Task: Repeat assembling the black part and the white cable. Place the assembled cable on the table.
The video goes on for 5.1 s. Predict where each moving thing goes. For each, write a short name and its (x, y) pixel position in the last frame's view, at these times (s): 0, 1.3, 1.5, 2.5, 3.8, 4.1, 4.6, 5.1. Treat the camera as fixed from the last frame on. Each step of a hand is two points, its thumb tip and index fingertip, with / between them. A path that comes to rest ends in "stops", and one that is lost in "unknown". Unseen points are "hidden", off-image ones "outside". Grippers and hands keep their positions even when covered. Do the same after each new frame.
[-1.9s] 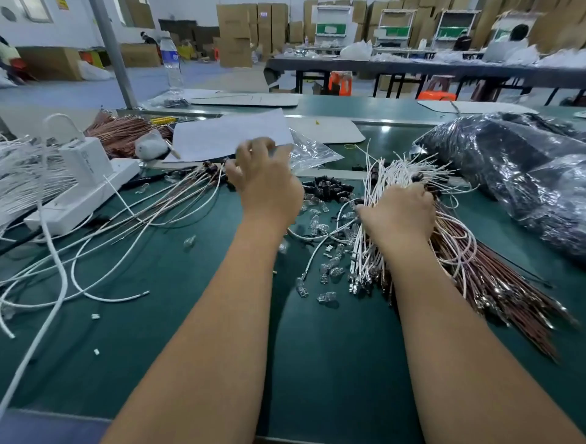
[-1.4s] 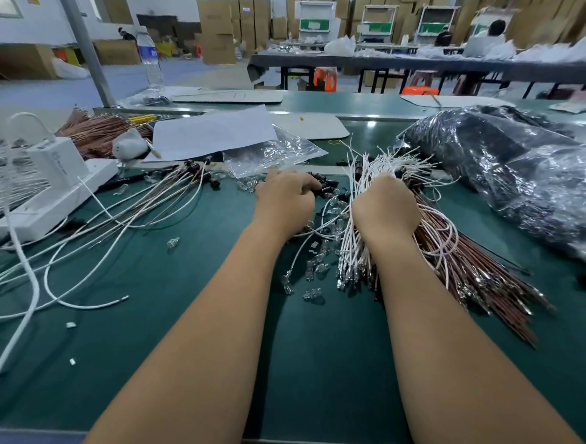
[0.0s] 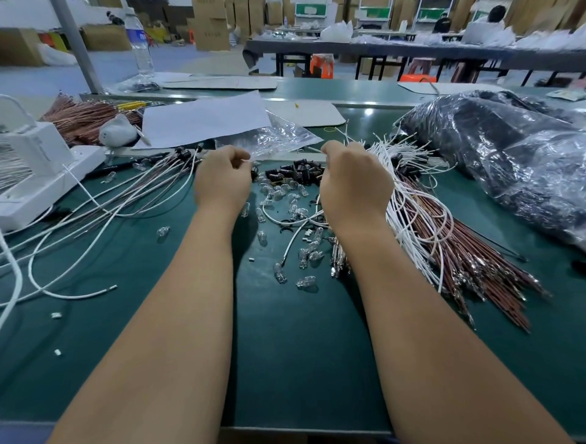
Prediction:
black plastic socket: (253, 168) (285, 155) (290, 149) (298, 156) (301, 157) (305, 158) (308, 160) (332, 160)
white cable: hidden (330, 164) (333, 163) (335, 163) (316, 159) (313, 164) (314, 166) (248, 187)
left hand: (244, 161)/(249, 155) (284, 164)/(290, 151) (289, 161)/(288, 148) (289, 160)/(295, 150) (293, 162)/(296, 156) (296, 162)/(299, 156) (300, 156)/(301, 163) (211, 146)/(198, 123)
right hand: (347, 162)/(332, 151) (322, 163)/(314, 161) (327, 163)/(317, 161) (328, 163)/(318, 161) (322, 158)/(316, 161) (316, 161)/(311, 165) (313, 168)/(305, 152) (348, 164)/(341, 156)

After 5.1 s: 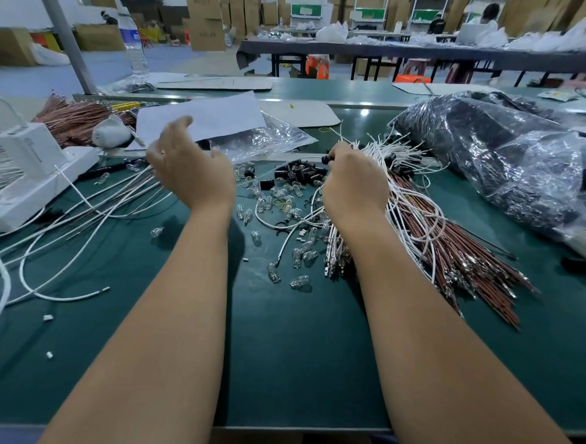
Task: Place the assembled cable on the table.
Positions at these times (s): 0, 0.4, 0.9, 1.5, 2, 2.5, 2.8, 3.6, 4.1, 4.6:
black plastic socket: (326, 159) (323, 163) (315, 169) (295, 158) (299, 154) (311, 157) (309, 156) (313, 155) (346, 165) (376, 181)
white cable: (242, 187) (191, 203) (188, 204) (178, 215) (178, 216) (180, 220) (177, 221) (177, 224) (192, 223) (215, 225)
left hand: (204, 145)/(191, 122) (265, 151)/(272, 153) (289, 164)/(304, 159) (284, 157)/(290, 163) (288, 154)/(292, 159) (299, 160)/(301, 161) (298, 158)/(301, 160) (308, 156)/(314, 153) (337, 161)/(340, 164) (363, 174)/(365, 178)
right hand: (341, 163)/(334, 155) (335, 167)/(330, 159) (327, 169)/(323, 167) (320, 165)/(317, 158) (322, 152)/(318, 155) (322, 151)/(319, 156) (320, 153)/(316, 156) (318, 151)/(316, 154) (419, 125)/(405, 121) (435, 196)/(432, 196)

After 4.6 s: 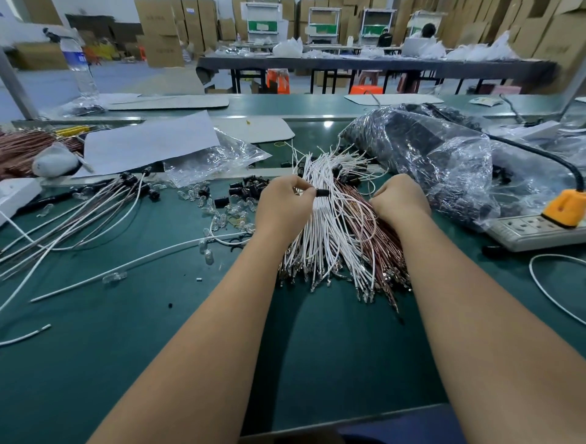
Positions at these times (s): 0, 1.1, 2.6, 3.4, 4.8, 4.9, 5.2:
black plastic socket: (322, 192) (250, 178) (257, 183) (257, 178) (275, 182) stops
white cable: (169, 248) (113, 265) (108, 263) (108, 264) (113, 242) stops
brown cable: (377, 218) (279, 172) (280, 180) (279, 178) (259, 181) (258, 182) (180, 217)
left hand: (310, 187)/(312, 190) (240, 176)/(244, 176) (247, 179)/(250, 180) (246, 180)/(248, 175) (233, 182)/(243, 165) (247, 183)/(265, 174) (242, 188)/(251, 186)
right hand: (378, 201)/(376, 201) (291, 174)/(285, 172) (294, 175)/(288, 175) (299, 174)/(295, 186) (282, 181)/(279, 179) (277, 182)/(274, 181) (279, 186)/(276, 186)

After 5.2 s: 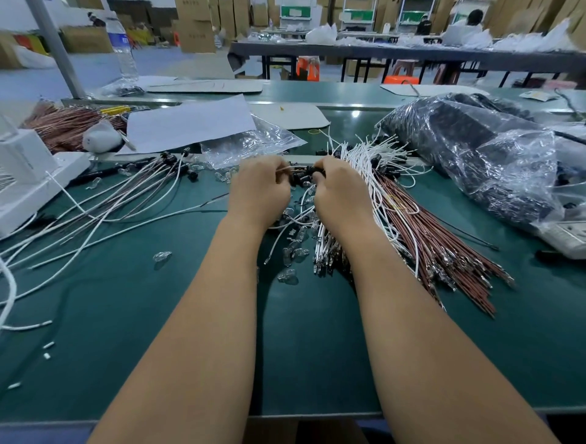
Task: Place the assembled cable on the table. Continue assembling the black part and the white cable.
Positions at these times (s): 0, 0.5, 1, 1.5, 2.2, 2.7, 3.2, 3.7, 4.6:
black plastic socket: (314, 170) (301, 164) (305, 167) (308, 164) (308, 162) (309, 165) (311, 165) (309, 163) (292, 155)
brown cable: (218, 198) (214, 208) (216, 209) (216, 218) (214, 221) (211, 222) (207, 228) (201, 228) (193, 231)
left hand: (280, 172)/(289, 171) (287, 166)/(293, 173) (294, 172)/(297, 176) (299, 170)/(299, 178) (298, 174)/(300, 177) (302, 175)/(305, 178) (303, 173)/(306, 178) (301, 169)/(300, 175) (281, 162)/(286, 162)
right hand: (318, 172)/(314, 173) (333, 172)/(318, 164) (327, 161)/(323, 160) (329, 156)/(326, 162) (327, 164)/(326, 157) (325, 165)/(321, 161) (324, 165)/(319, 163) (321, 172)/(316, 166) (298, 176)/(301, 169)

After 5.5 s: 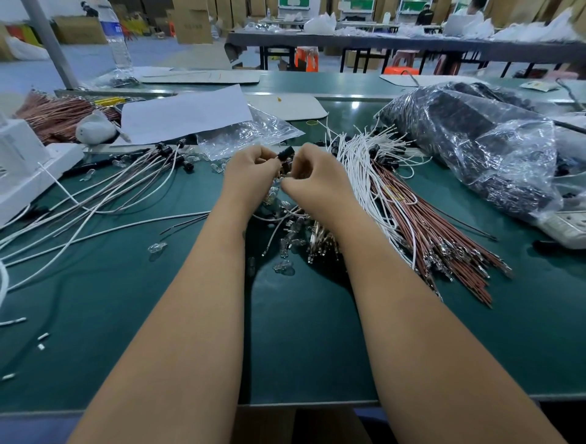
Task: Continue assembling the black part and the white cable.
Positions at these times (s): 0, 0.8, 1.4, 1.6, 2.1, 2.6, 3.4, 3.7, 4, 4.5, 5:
black plastic socket: (286, 153) (298, 154) (301, 156) (301, 157) (301, 161) (304, 162) (279, 149) (253, 131) (265, 142) (289, 158) (294, 161)
white cable: (148, 221) (150, 219) (149, 219) (150, 219) (149, 219) (151, 218) (142, 217) (135, 220) (137, 218) (141, 219) (144, 219)
brown cable: (186, 223) (188, 221) (188, 218) (188, 218) (187, 219) (191, 219) (193, 217) (175, 218) (172, 222) (179, 219) (186, 222)
small clear bulb: hidden (313, 150) (313, 156) (312, 156) (310, 161) (313, 161) hidden hidden hidden hidden hidden
small clear bulb: hidden hidden hidden hidden hidden hidden hidden (269, 194) (278, 184) (302, 158) (306, 160)
left hand: (276, 164)/(282, 163) (286, 157)/(293, 164) (290, 156)/(292, 158) (290, 159)/(293, 157) (293, 159)/(294, 165) (296, 160)/(298, 163) (278, 159)/(283, 150) (245, 151)/(252, 143) (253, 153)/(262, 149) (279, 158)/(284, 159) (285, 161)/(288, 160)
right hand: (289, 183)/(293, 178) (322, 149)/(317, 145) (320, 154)/(314, 151) (319, 153)/(314, 152) (316, 159)/(315, 158) (317, 159)/(316, 161) (301, 171)/(289, 151) (275, 198)/(263, 192) (286, 186)/(278, 185) (310, 159)/(306, 159) (314, 156)/(312, 158)

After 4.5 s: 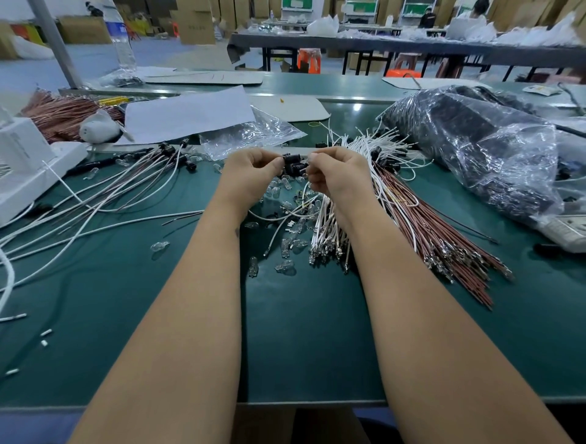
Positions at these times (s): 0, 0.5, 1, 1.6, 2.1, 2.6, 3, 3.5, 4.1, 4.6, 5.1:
black plastic socket: (291, 159) (297, 162) (303, 164) (306, 164) (307, 163) (308, 165) (306, 165) (307, 163) (285, 147) (288, 146) (292, 151)
brown cable: (182, 218) (189, 221) (188, 217) (190, 218) (196, 220) (196, 219) (197, 222) (197, 221) (187, 223) (190, 222) (192, 224)
small clear bulb: (305, 159) (309, 161) (312, 163) (315, 163) (316, 162) (317, 163) (315, 165) (316, 163) hidden hidden hidden
left hand: (282, 158)/(286, 160) (288, 162)/(291, 161) (293, 165)/(295, 162) (298, 171)/(298, 160) (299, 170)/(298, 156) (301, 170)/(300, 164) (300, 172)/(300, 165) (300, 168)/(300, 159) (279, 150)/(279, 155) (280, 152)/(282, 157) (284, 154)/(287, 158)
right hand: (312, 160)/(309, 160) (316, 157)/(315, 159) (316, 158)/(316, 161) (319, 158)/(319, 161) (320, 159)/(320, 161) (320, 159)/(320, 161) (318, 163)/(318, 167) (321, 159)/(316, 163) (271, 228)/(304, 221) (285, 210)/(280, 212) (315, 158)/(315, 158)

